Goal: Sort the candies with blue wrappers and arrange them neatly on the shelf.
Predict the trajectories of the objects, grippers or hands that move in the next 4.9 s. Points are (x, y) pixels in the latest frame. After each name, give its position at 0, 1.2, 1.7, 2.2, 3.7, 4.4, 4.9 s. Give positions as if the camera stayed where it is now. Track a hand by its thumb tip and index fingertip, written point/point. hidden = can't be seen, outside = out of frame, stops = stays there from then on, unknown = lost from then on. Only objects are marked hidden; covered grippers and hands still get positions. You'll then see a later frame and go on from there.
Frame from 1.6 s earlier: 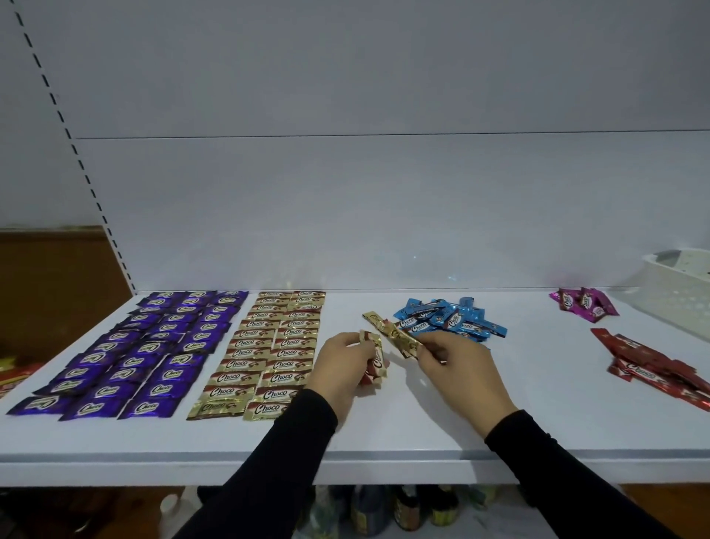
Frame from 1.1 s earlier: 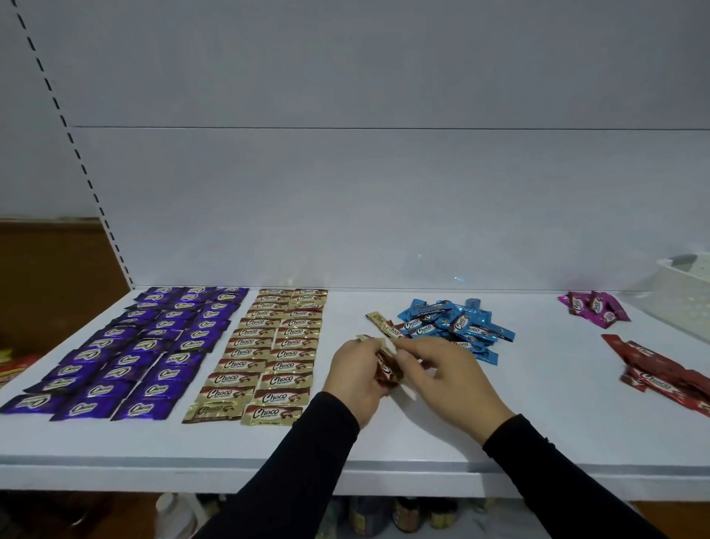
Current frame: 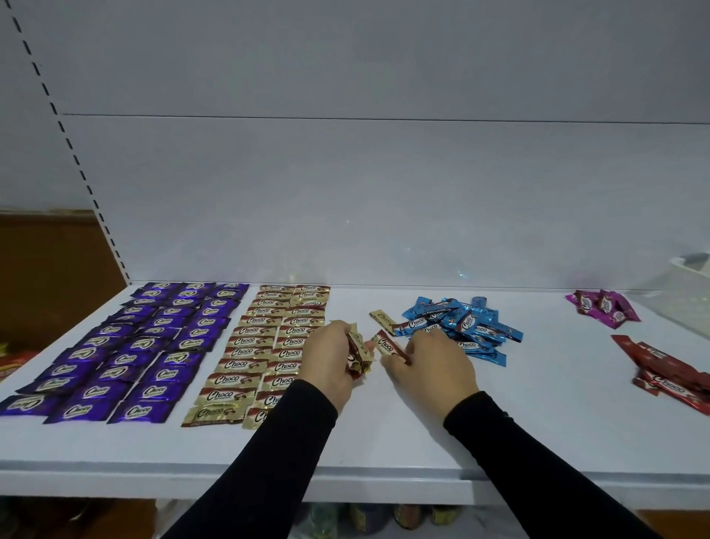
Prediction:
bunch of gold Choco candies: (358, 352) (320, 322) (263, 291) stops
gold Choco candy: (384, 321) (376, 313) (349, 311) (359, 311) (364, 311) (344, 300) (338, 287)
left hand: (351, 331)/(356, 328) (314, 297)/(317, 293) (256, 263)/(261, 268) stops
right hand: (386, 349)/(411, 359) (379, 313)/(386, 325) (365, 306)/(358, 303) (366, 296)/(358, 294) (372, 297)/(364, 292) (343, 314)/(352, 322) (331, 303)/(344, 309)

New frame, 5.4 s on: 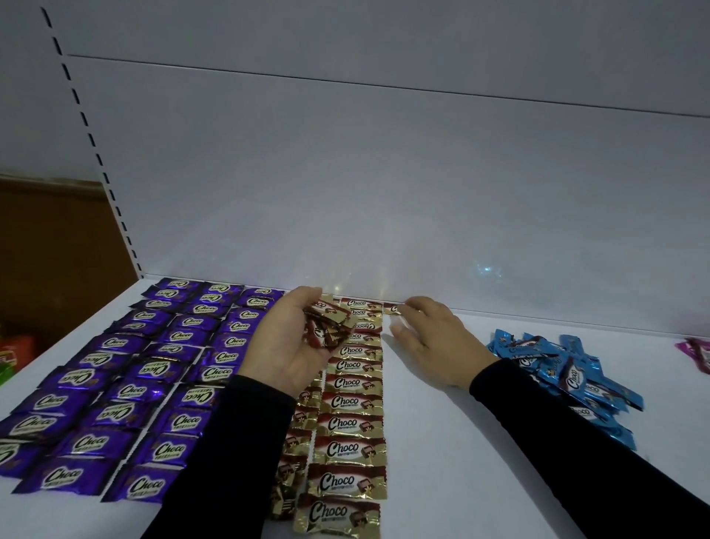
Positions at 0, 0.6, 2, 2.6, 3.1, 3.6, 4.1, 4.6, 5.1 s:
bunch of gold Choco candies: (327, 323) (362, 331) (331, 323) (328, 323) (328, 320) (338, 328) (365, 338) (355, 337) (352, 330)
gold Choco candy: hidden (380, 305) (412, 330) (406, 331) (400, 317) (399, 318) hidden hidden hidden
left hand: (329, 292)/(331, 296) (381, 310)/(379, 302) (353, 295)/(350, 295) (351, 294)/(347, 291) (348, 290)/(347, 293) (345, 301)/(348, 305) (390, 329)/(390, 316) (381, 316)/(380, 311) (385, 315)/(378, 308)
right hand: (395, 324)/(394, 310) (394, 326)/(392, 316) (429, 317)/(432, 319) (399, 350)/(396, 350) (390, 336)/(391, 342) (394, 332)/(389, 320) (397, 320)/(398, 319) (402, 336)/(392, 319) (392, 325)/(395, 301)

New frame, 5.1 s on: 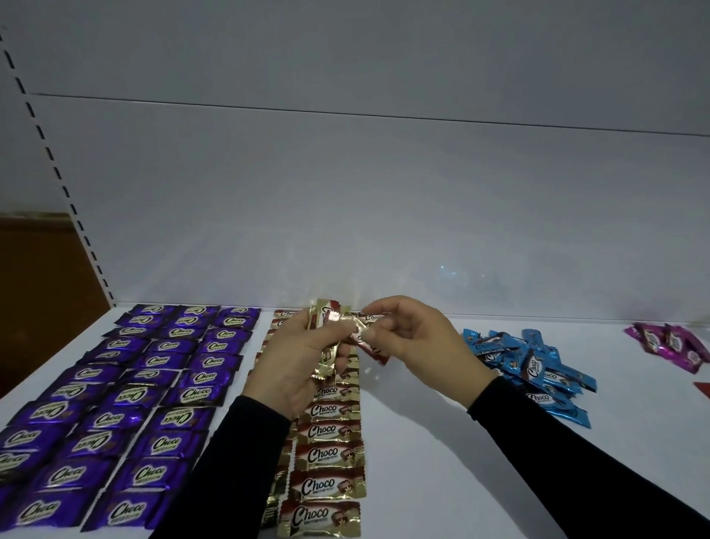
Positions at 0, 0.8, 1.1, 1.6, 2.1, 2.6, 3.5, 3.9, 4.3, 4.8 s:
bunch of gold Choco candies: (326, 339) (321, 341) (308, 336) (308, 336) (307, 336) (330, 346) (324, 342) (325, 343) (328, 351) (318, 349)
gold Choco candy: (368, 338) (383, 335) (391, 348) (381, 347) (374, 338) (372, 338) hidden hidden hidden (379, 339)
gold Choco candy: hidden hidden hidden hidden hidden hidden (366, 340) (373, 349) (375, 400) (375, 401)
left hand: (355, 323)/(349, 316) (349, 323)/(341, 319) (332, 315)/(325, 312) (330, 315)/(325, 312) (329, 316)/(325, 313) (337, 349)/(343, 330) (347, 333)/(338, 323) (349, 333)/(344, 322) (352, 339)/(348, 330) (339, 331)/(335, 325)
right hand: (363, 331)/(364, 308) (372, 345)/(370, 321) (384, 352)/(379, 351) (376, 366)/(382, 371) (367, 358)/(379, 366) (375, 334)/(370, 330) (374, 350)/(371, 332) (366, 356)/(372, 341) (362, 351)/(362, 337) (364, 380)/(367, 368)

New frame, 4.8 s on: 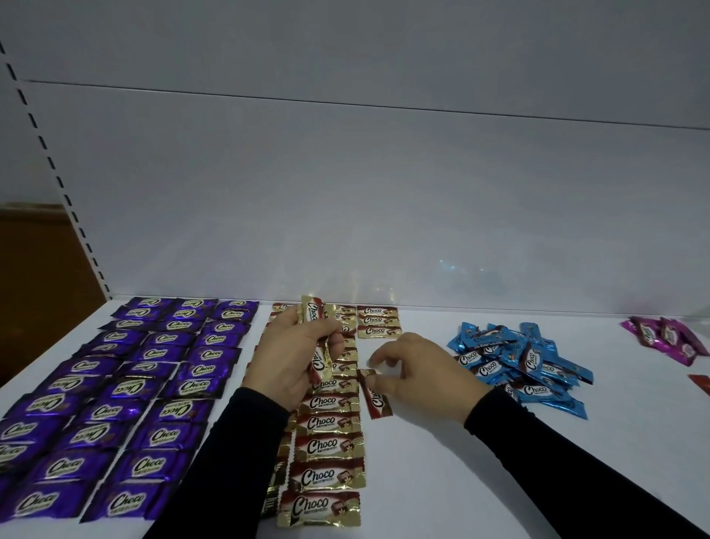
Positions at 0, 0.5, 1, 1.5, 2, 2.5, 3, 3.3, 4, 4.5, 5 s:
bunch of gold Choco candies: (317, 341) (316, 339) (317, 338) (314, 338) (314, 338) (328, 346) (338, 373) (338, 380) (289, 390) (286, 390) (279, 390)
gold Choco candy: (375, 393) (385, 371) (387, 372) (380, 357) (373, 345) (373, 344) (379, 347) stops
gold Choco candy: hidden hidden hidden hidden hidden hidden (381, 352) (388, 371) (387, 378) (382, 373) (376, 361)
left hand: (339, 324)/(334, 318) (336, 324)/(332, 317) (336, 324)/(332, 317) (334, 323)/(331, 317) (332, 323)/(329, 317) (344, 336)/(348, 323) (365, 357)/(367, 337) (367, 366)/(355, 340) (306, 361)/(314, 357) (306, 357)/(312, 352) (300, 359)/(306, 353)
right hand: (363, 373)/(366, 361) (383, 372)/(378, 359) (395, 365)/(382, 370) (377, 377)/(384, 383) (369, 366)/(380, 369) (379, 338)/(373, 329) (396, 333)/(395, 343) (393, 377)/(403, 354) (393, 372)/(380, 378) (374, 399)/(382, 398) (371, 386)/(376, 383)

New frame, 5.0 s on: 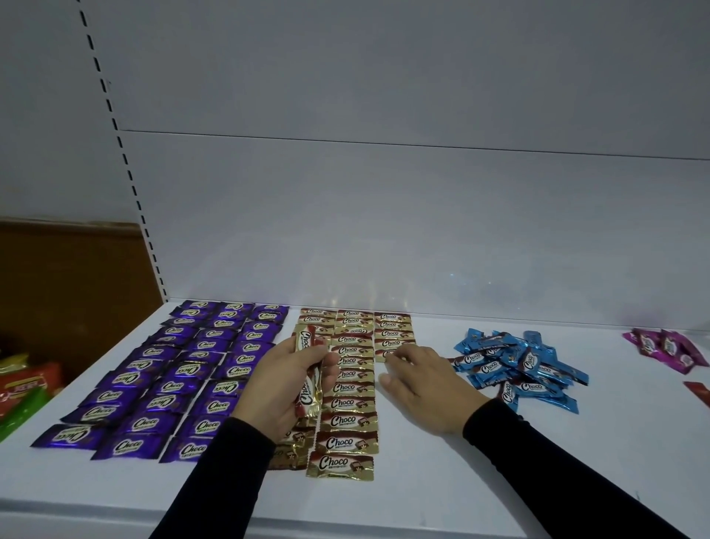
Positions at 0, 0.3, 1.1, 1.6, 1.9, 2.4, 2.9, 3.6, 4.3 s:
bunch of gold Choco candies: (308, 372) (310, 375) (349, 436) (334, 419) (319, 413) (321, 413) (314, 412) (306, 413) (325, 420)
gold Choco candy: hidden hidden (372, 388) (424, 380) (410, 403) (408, 392) (396, 381) (387, 370) (388, 370)
left hand: (326, 348)/(331, 344) (326, 350)/(330, 344) (394, 406)/(399, 393) (364, 386)/(369, 384) (349, 376)/(353, 374) (350, 374)/(355, 369) (343, 373)/(348, 369) (334, 374)/(338, 370) (358, 383)/(356, 375)
right hand: (384, 373)/(389, 376) (381, 375)/(390, 375) (382, 364)/(382, 365) (418, 349)/(409, 350) (389, 375)/(385, 360) (407, 383)/(404, 386) (386, 404)/(389, 394) (382, 392)/(379, 374) (385, 368)/(385, 385)

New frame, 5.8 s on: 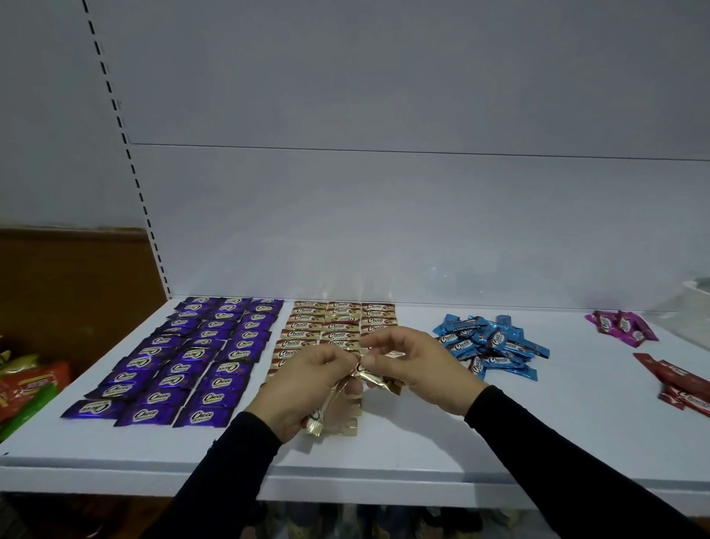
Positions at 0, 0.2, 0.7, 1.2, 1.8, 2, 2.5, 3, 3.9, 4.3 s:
bunch of gold Choco candies: (323, 409) (319, 408) (306, 400) (306, 400) (299, 400) (300, 400) (317, 388) (338, 373) (324, 386) (331, 398)
gold Choco candy: (378, 380) (369, 368) (385, 370) (379, 366) (374, 359) (375, 358) (374, 359) hidden hidden hidden
gold Choco candy: hidden hidden hidden hidden hidden hidden hidden (350, 366) (365, 375) (379, 352)
left hand: (353, 355)/(358, 371) (345, 358)/(352, 366) (328, 354)/(337, 359) (328, 353)/(336, 358) (322, 355)/(329, 360) (324, 355)/(330, 360) (329, 350)/(335, 349) (342, 353)/(340, 335) (338, 339)/(345, 342) (360, 366)/(358, 357)
right hand: (361, 361)/(359, 344) (359, 379)/(366, 357) (386, 369)/(383, 374) (374, 385)/(377, 384) (369, 379)/(372, 376) (369, 378)/(373, 376) (369, 366)/(365, 348) (360, 373)/(370, 361) (363, 372)/(353, 344) (376, 355)/(377, 332)

